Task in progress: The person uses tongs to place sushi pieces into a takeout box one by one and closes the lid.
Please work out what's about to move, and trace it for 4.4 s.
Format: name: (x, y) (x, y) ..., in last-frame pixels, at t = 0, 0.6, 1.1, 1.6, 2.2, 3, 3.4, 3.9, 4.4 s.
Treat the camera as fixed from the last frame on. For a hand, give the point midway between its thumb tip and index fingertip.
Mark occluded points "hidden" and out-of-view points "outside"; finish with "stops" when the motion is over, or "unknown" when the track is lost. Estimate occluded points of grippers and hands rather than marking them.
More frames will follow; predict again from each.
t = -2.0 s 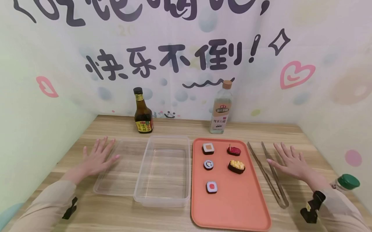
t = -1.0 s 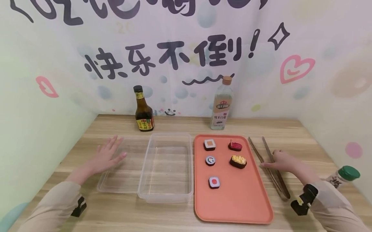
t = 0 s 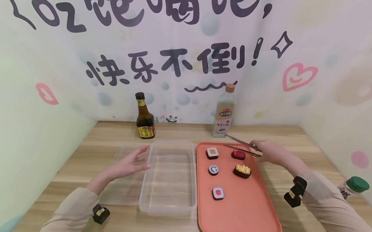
metal tongs: (260, 152) (247, 144) (242, 138) (241, 133) (226, 122) (183, 141) (211, 131) (276, 141) (274, 145)
square sushi roll with orange center: (212, 153) (212, 153) (212, 153) (209, 148) (190, 134) (161, 158) stops
right hand: (251, 153) (242, 147) (234, 144) (231, 140) (214, 127) (178, 145) (203, 136) (261, 147) (261, 151)

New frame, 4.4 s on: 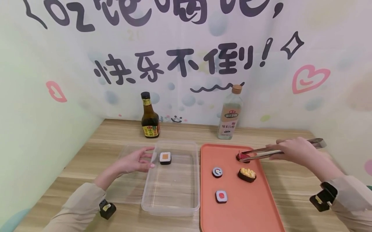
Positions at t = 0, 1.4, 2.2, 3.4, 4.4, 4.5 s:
metal tongs: (281, 149) (220, 128) (201, 140) (255, 157) (239, 131) (225, 137)
oval sushi with red topping: (243, 157) (189, 142) (184, 157) stops
small round sushi roll with swirl: (217, 172) (217, 172) (217, 172) (217, 171) (197, 145) (187, 152)
right hand: (267, 155) (210, 133) (200, 146) (245, 163) (224, 138) (213, 143)

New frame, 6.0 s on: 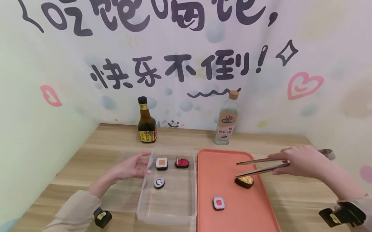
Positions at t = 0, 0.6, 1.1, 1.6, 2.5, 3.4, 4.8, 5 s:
metal tongs: (285, 162) (283, 162) (250, 138) (201, 150) (245, 157) (253, 169) (182, 174) (197, 168)
oval sushi with yellow topping: (244, 181) (242, 176) (207, 150) (179, 172) (182, 178) stops
square sushi roll with red center: (219, 204) (219, 204) (219, 204) (219, 204) (219, 204) (217, 190) (157, 205) (157, 205)
right hand: (268, 167) (267, 169) (236, 145) (200, 158) (233, 164) (244, 177) (180, 183) (196, 174)

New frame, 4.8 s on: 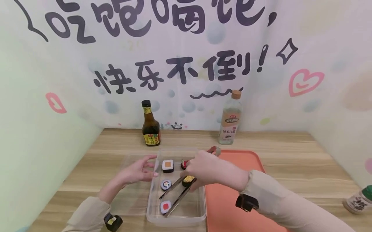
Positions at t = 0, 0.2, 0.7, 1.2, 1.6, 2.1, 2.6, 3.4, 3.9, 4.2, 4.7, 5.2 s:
metal tongs: (191, 175) (206, 168) (267, 148) (292, 179) (298, 189) (294, 191) stops
clear plastic lid: (133, 184) (133, 184) (133, 184) (133, 184) (133, 184) (133, 184) (133, 184) (130, 184) (126, 183) (122, 182) (130, 160) (165, 147)
left hand: (157, 165) (157, 166) (157, 165) (157, 166) (157, 165) (151, 161) (126, 163) (118, 164) (112, 164) (108, 164) (110, 153) (141, 145)
right hand: (189, 185) (203, 174) (263, 155) (287, 179) (290, 189) (260, 152) (169, 132) (129, 166) (131, 169) (130, 166) (155, 147) (183, 139)

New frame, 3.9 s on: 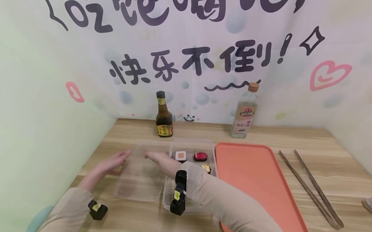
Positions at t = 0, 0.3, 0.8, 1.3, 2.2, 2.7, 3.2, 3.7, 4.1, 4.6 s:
clear plastic lid: (141, 171) (138, 170) (145, 150) (180, 138) (197, 140) (193, 154) (191, 173) (190, 175) (190, 172) hidden
left hand: (128, 152) (124, 153) (126, 142) (156, 135) (173, 134) (173, 142) (171, 159) (171, 156) (173, 150) unknown
right hand: (146, 158) (144, 156) (169, 138) (197, 131) (218, 134) (213, 142) (213, 160) (211, 152) (211, 148) unknown

